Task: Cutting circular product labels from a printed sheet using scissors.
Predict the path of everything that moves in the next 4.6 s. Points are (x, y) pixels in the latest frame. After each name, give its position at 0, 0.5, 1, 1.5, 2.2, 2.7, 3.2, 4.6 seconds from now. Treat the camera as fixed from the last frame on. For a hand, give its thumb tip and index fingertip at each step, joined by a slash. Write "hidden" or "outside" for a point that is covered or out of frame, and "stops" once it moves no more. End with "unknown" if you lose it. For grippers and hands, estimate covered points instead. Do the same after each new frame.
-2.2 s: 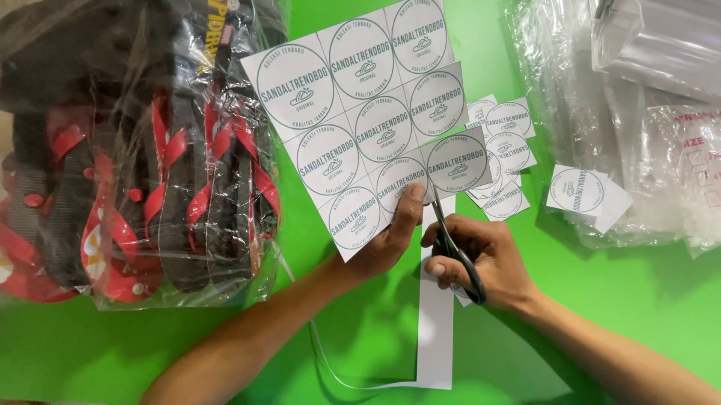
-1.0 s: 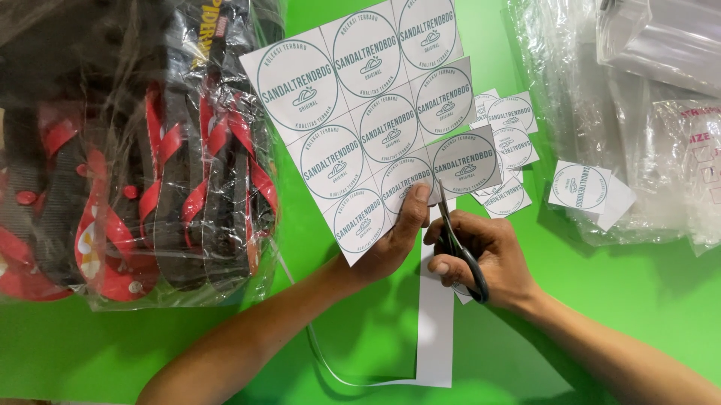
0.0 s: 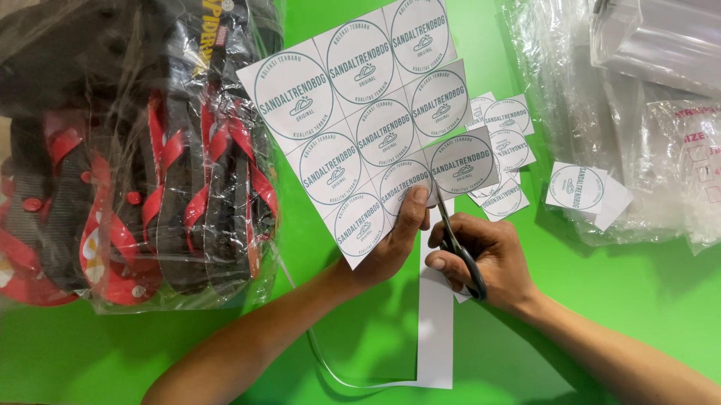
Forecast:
black-handled scissors: (451, 239) (451, 237) (453, 236) (453, 236) (455, 237) (461, 237) (467, 229) (471, 227)
printed label sheet: (363, 125) (363, 125) (370, 128) (375, 129) (379, 133) (394, 135) (404, 124) (415, 126)
left hand: (425, 194)/(425, 225) (420, 193)/(421, 221) (423, 194)/(427, 221) (429, 192)/(433, 218) (420, 211)/(428, 206) (421, 216)/(429, 190) (426, 199)/(430, 216) (432, 190)/(438, 196)
right hand: (430, 260)/(435, 250) (428, 255)/(436, 249) (427, 253)/(436, 247) (429, 252)/(438, 248) (429, 251)/(438, 245) (431, 246)/(444, 243) (438, 239)/(448, 236) (443, 235)/(449, 236)

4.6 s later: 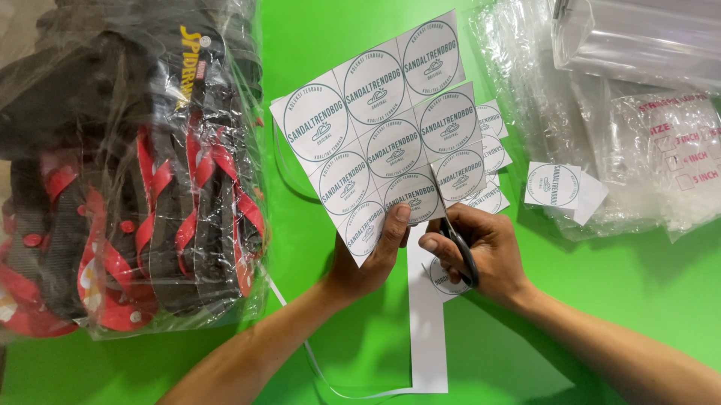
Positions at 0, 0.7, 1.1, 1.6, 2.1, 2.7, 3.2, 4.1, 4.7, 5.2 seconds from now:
black-handled scissors: (451, 231) (452, 231) (453, 230) (452, 229) (457, 228) (457, 227) (460, 226) stops
printed label sheet: (384, 139) (389, 143) (389, 144) (387, 139) (394, 146) (394, 145) (406, 150) (407, 150) (415, 153) (414, 153)
left hand: (405, 199)/(413, 203) (408, 210)/(414, 223) (407, 210)/(413, 226) (406, 209)/(414, 225) (409, 215)/(419, 224) (410, 216)/(420, 228) (416, 219)/(421, 238) (416, 220)/(421, 239) (419, 222)/(424, 244) (421, 222)/(425, 244)
right hand: (424, 241)/(431, 240) (426, 241)/(433, 237) (427, 241)/(434, 239) (425, 240)/(433, 238) (429, 237)/(437, 234) (428, 237)/(437, 235) (429, 235)/(436, 231) (433, 231)/(440, 229) stops

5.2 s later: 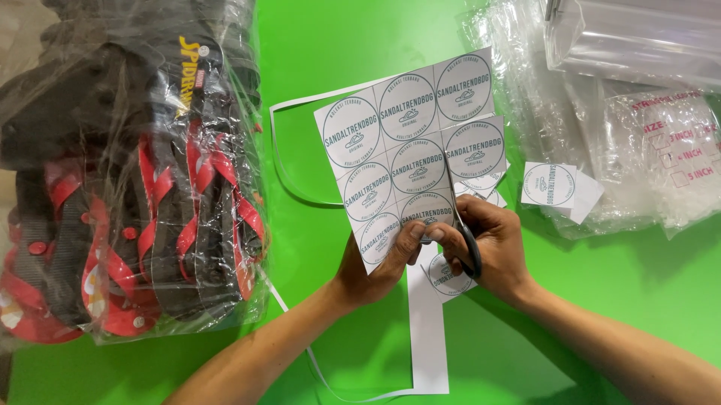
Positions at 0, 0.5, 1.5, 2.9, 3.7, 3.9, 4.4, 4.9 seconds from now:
black-handled scissors: (461, 223) (466, 220) (466, 217) (470, 212) (475, 211) (466, 210) (471, 200) (486, 200)
printed label sheet: (410, 155) (418, 163) (421, 164) (427, 166) (433, 156) (412, 150) (429, 147) (442, 169)
left hand: (418, 223)/(423, 245) (428, 227)/(424, 253) (433, 223)/(427, 255) (440, 226)/(427, 261) (413, 303)/(408, 185) (325, 219)/(339, 198) (390, 195)/(398, 208) (421, 233)/(415, 259)
right hand: (436, 231)/(438, 225) (438, 226)/(443, 221) (439, 223)/(451, 228) (442, 219)/(455, 224) (446, 218)/(460, 220) (433, 223)/(444, 221) (443, 209)/(450, 211) (455, 202)/(457, 196)

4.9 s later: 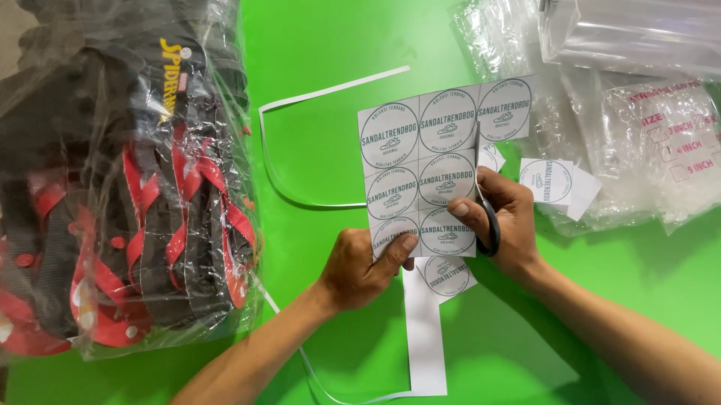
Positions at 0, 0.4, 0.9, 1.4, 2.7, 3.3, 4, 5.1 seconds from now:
black-handled scissors: (481, 199) (481, 201) (485, 201) (485, 201) (485, 200) (486, 197) (490, 194) (494, 191)
printed label sheet: (435, 169) (436, 168) (439, 169) (439, 171) (439, 169) (440, 171) (447, 176) (449, 180)
right hand: (449, 202)/(451, 195) (450, 206)/(450, 197) (457, 208)/(461, 199) (456, 207)/(462, 199) (464, 204)/(467, 203) (458, 201)/(465, 204) (466, 196)/(470, 197) (470, 190)/(477, 195)

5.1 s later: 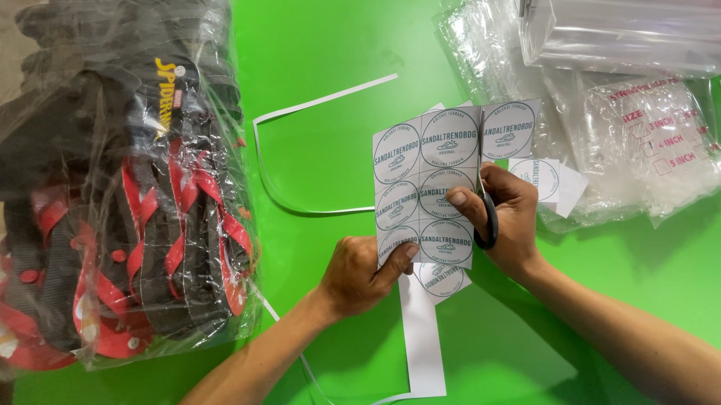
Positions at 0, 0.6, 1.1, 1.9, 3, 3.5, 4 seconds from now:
black-handled scissors: (483, 191) (482, 191) (484, 190) (480, 187) (459, 193) (469, 187) (448, 208)
printed label sheet: (438, 182) (437, 182) (439, 186) (423, 192) (376, 156) (377, 175) (368, 161)
left hand: (415, 245)/(403, 272) (414, 246)/(403, 272) (422, 251)/(400, 277) (425, 255)/(385, 276) (394, 225)/(394, 255) (366, 212)/(370, 227) (351, 193)/(358, 211)
right hand: (459, 191)/(468, 196) (456, 191)/(467, 198) (456, 190)/(470, 201) (451, 187)/(458, 195) (424, 203)/(433, 192) (441, 199)/(443, 180) (418, 219)/(424, 203)

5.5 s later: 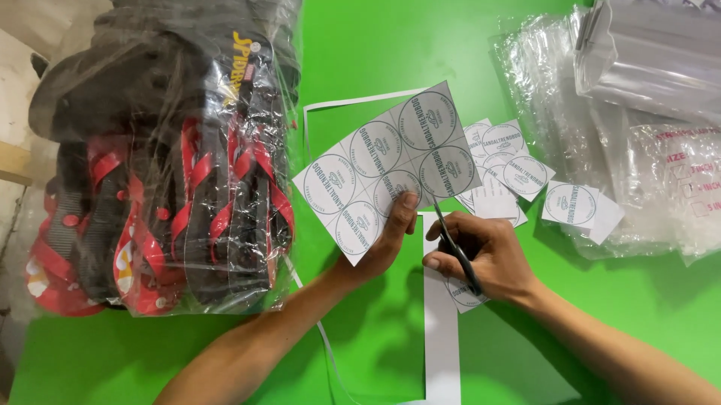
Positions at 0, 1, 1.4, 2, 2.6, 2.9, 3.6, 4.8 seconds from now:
printed label sheet: (388, 171) (389, 177) (388, 180) (394, 182) (397, 186) stops
left hand: (414, 196)/(407, 225) (426, 207)/(421, 226) (420, 210)/(421, 225) (423, 213)/(425, 226) (431, 212)/(431, 234) (429, 208)/(429, 239) (424, 213)/(424, 241) (431, 217)/(434, 245)
right hand: (424, 260)/(430, 240) (426, 261)/(430, 241) (423, 266)/(425, 243) (425, 269)/(427, 244) (428, 268)/(431, 245) (426, 266)/(431, 247) (427, 267)/(432, 250) (429, 264)/(436, 254)

